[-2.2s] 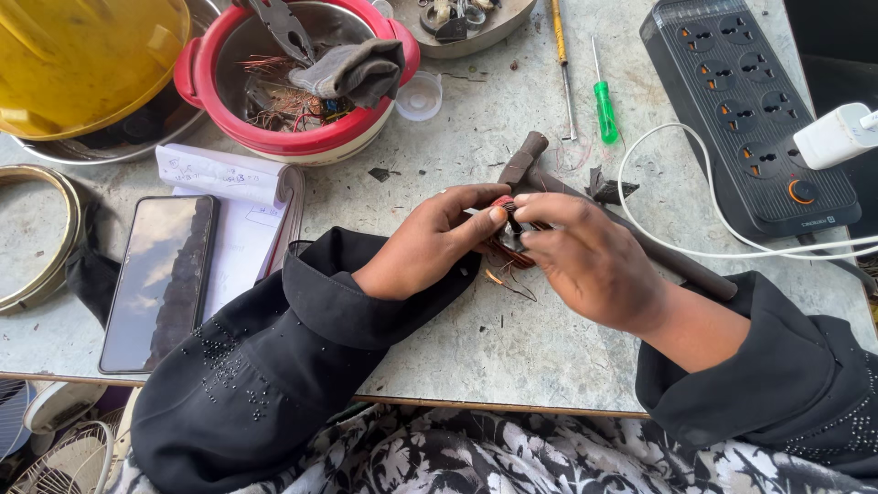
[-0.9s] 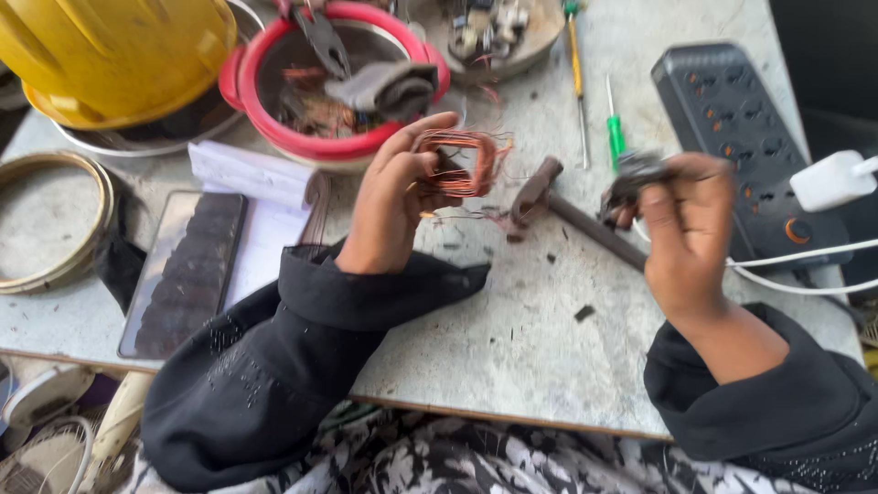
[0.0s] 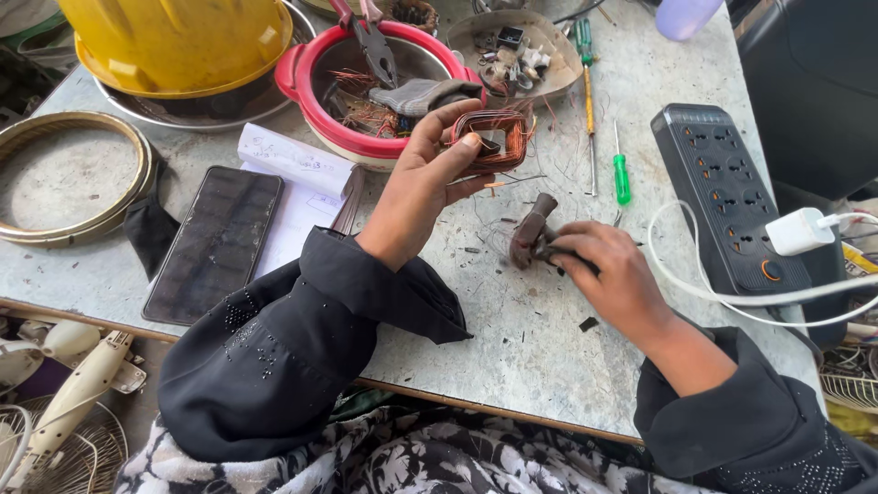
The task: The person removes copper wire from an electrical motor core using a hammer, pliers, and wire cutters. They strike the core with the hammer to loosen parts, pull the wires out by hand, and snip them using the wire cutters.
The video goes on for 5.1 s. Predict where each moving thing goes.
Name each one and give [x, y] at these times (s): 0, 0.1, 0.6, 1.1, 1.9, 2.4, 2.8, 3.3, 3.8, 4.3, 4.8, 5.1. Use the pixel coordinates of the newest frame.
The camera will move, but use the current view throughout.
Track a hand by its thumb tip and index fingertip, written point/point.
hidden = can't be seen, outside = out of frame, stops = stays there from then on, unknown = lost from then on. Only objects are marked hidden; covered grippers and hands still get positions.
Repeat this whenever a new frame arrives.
copper wire coil: [490, 140] [482, 137] [384, 67] [383, 63] [500, 261] [487, 267] [499, 221] [470, 174] [408, 106] [416, 103] [447, 135] [487, 159]
rusty hammer: [562, 257] [560, 256] [639, 261] [666, 240] [599, 239] [620, 266] [620, 266] [596, 210] [621, 222] [636, 228] stops
dark metal core piece: [549, 251] [545, 250] [626, 218] [670, 171] [570, 227] [610, 222] [623, 179] [549, 109] stops
square black piece: hidden hidden [610, 252] [610, 252] [610, 252] [610, 252] [610, 252] [610, 252] [610, 252] [490, 164] [502, 157] [509, 152]
left hand: [471, 139]/[479, 100] [465, 135]/[468, 99] [353, 81]/[350, 39] [328, 77]/[333, 32] [506, 284]/[542, 224] [476, 291]/[509, 244] [477, 249]/[521, 185] [464, 195]/[489, 124] [382, 113]/[408, 41] [377, 103]/[399, 40] [423, 136]/[441, 73] [461, 169]/[482, 104]
right hand: [557, 259]/[558, 244] [562, 266]/[562, 250] [628, 240]/[623, 223] [666, 191]/[665, 176] [576, 236]/[582, 217] [619, 234]/[624, 214] [644, 192]/[631, 166] [569, 223]/[579, 175] [597, 214]/[577, 176] [471, 195]/[462, 165] [487, 196]/[477, 173] [517, 231]/[508, 191]

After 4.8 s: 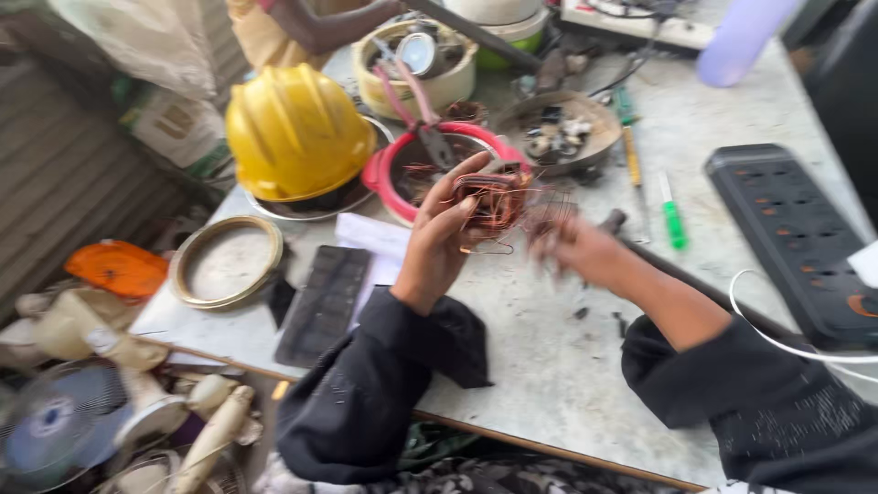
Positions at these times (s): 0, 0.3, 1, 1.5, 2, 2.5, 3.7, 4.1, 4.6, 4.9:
copper wire coil: [491, 202] [527, 218] [540, 245] [548, 255] [545, 246] [542, 244] [558, 253] [602, 234] [570, 239] [562, 231]
square black piece: [545, 213] [552, 209] [565, 199] stops
left hand: [471, 204]/[484, 154] [504, 228]/[520, 174] [543, 267]/[549, 211] [548, 287]/[560, 223] [552, 280]/[544, 200] [553, 276]/[544, 202] [548, 272]/[558, 226] [528, 224]/[522, 194] [553, 250]/[555, 239] [542, 231]/[549, 225]
right hand: [537, 249]/[526, 230] [566, 279]/[555, 244] [577, 278]/[577, 260] [573, 292]/[569, 276] [605, 243]/[606, 229] [597, 252]/[585, 224] [559, 287]/[566, 259] [605, 247]/[600, 224] [593, 260]/[586, 246] [618, 238]/[605, 235]

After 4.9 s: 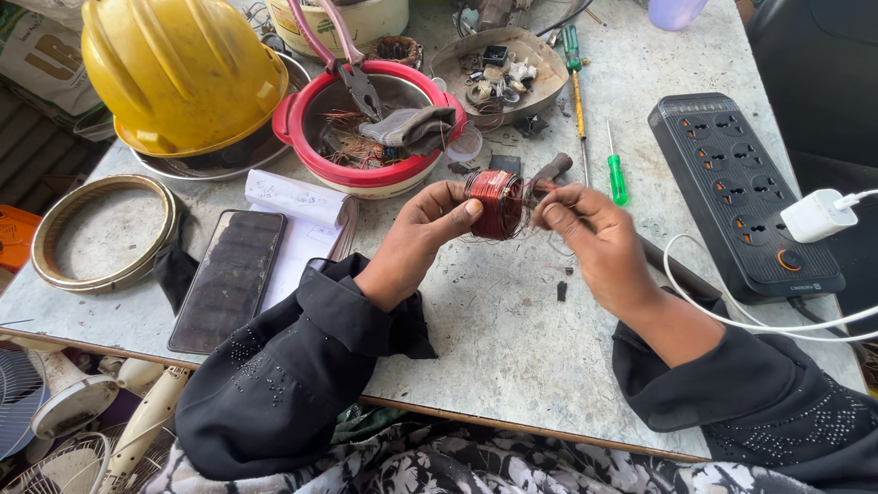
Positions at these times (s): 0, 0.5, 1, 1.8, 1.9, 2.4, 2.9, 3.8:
copper wire coil: [495, 204] [496, 215] [500, 233] [494, 230] [495, 232] [506, 237] [515, 239] [503, 243]
left hand: [472, 206]/[482, 197] [466, 204]/[483, 201] [491, 247]/[495, 218] [491, 240]/[494, 221] [496, 250]/[495, 223] [501, 258]/[502, 230] [497, 249]/[511, 224] [508, 269]/[505, 244]
right hand: [555, 212]/[541, 208] [602, 188]/[574, 195] [526, 249]/[536, 231] [533, 267]/[514, 262] [528, 252]/[526, 234] [535, 245]/[542, 236] [551, 225]/[559, 215] [531, 244]/[535, 233]

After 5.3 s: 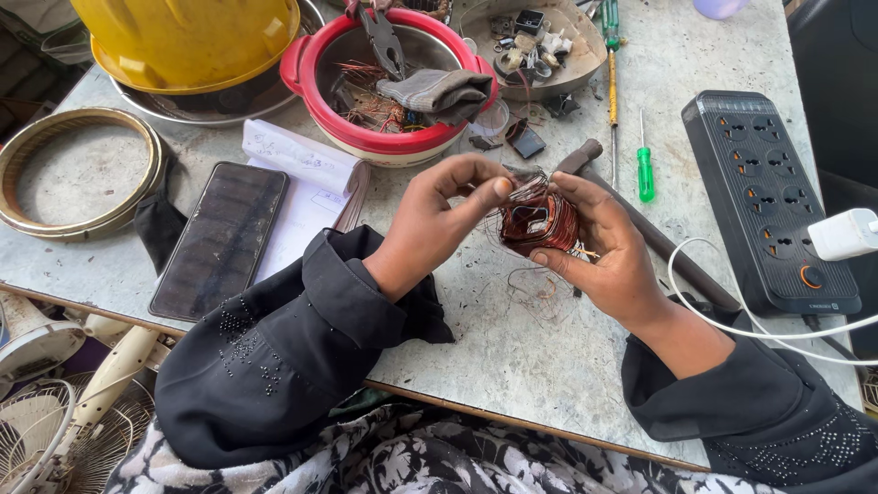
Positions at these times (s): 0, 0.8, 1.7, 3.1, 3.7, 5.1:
copper wire coil: [538, 222] [559, 249] [568, 258] [559, 242] [532, 230] [533, 222]
left hand: [507, 188]/[510, 177] [528, 241]/[544, 200] [541, 282]/[549, 196] [543, 282]/[541, 245] [529, 267]/[520, 239] [535, 276]/[530, 179]
right hand: [537, 259]/[555, 180] [560, 288]/[603, 223] [582, 297]/[608, 213] [602, 283]/[628, 209] [582, 259]/[590, 223] [557, 260]/[559, 201]

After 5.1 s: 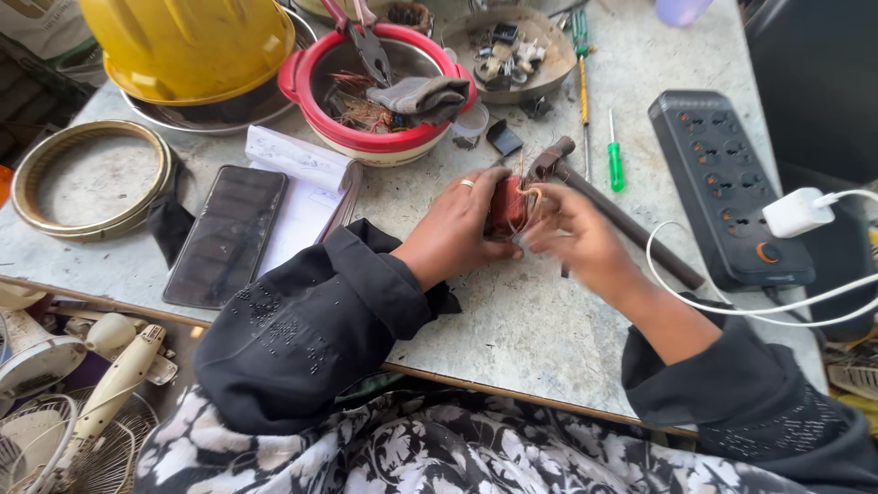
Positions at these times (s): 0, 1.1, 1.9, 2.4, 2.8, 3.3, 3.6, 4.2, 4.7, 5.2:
copper wire coil: [509, 206] [528, 194] [494, 197] [487, 194] [482, 182] stops
short yellow-sleeved wire: hidden hidden hidden hidden hidden [544, 205] [553, 200] [563, 184] [550, 187] [542, 184]
left hand: [514, 256]/[505, 168] [530, 239]/[542, 153] [516, 243]/[508, 161] [508, 232]/[502, 158] [499, 207]/[488, 107] [517, 207]/[531, 195] [499, 190]/[512, 181] [521, 207]/[536, 191] [521, 218]/[533, 204] [510, 196]/[511, 194]
right hand: [533, 240]/[532, 188] [779, 79]/[752, 89] [573, 216]/[555, 163] [726, 97]/[702, 125] [585, 180]/[569, 193] [564, 223]/[560, 220] [574, 220]/[561, 220] [589, 199]/[580, 162] [582, 185]/[574, 178] [625, 148]/[623, 127]

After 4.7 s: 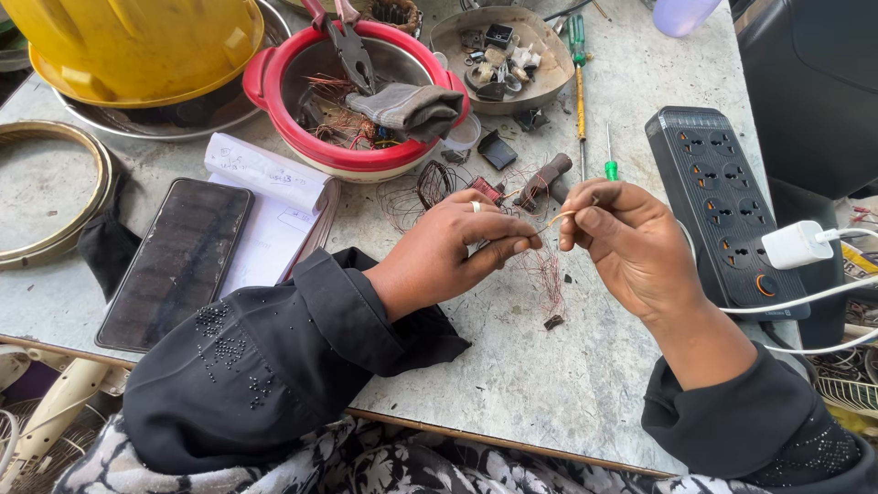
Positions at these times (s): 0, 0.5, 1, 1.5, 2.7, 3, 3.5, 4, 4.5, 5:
pliers with red and pink handles: [348, 45] [348, 45] [348, 45] [348, 45] [676, 18] [620, 185] [583, 225] [567, 234] [569, 243] [713, 162]
short yellow-sleeved wire: [557, 218] [548, 214] [563, 265] [547, 320] [504, 142] [502, 134] [537, 187] [568, 183] [546, 218] [535, 207]
left hand: [526, 253]/[539, 238] [513, 227]/[513, 223] [527, 280]/[534, 268] [506, 307]/[512, 306] [483, 183]/[483, 174] [481, 177]/[481, 171] [523, 187]/[521, 185] [527, 219]/[525, 217] [530, 230]/[532, 219] [523, 207]/[532, 200]
right hand: [591, 216]/[582, 208] [633, 172]/[631, 148] [632, 159]/[624, 122] [419, 43]/[395, 18] [753, 58]/[705, 46] [664, 242]/[633, 232] [652, 310]/[592, 255] [623, 317]/[577, 262] [581, 298]/[567, 267] [757, 232]/[708, 229]

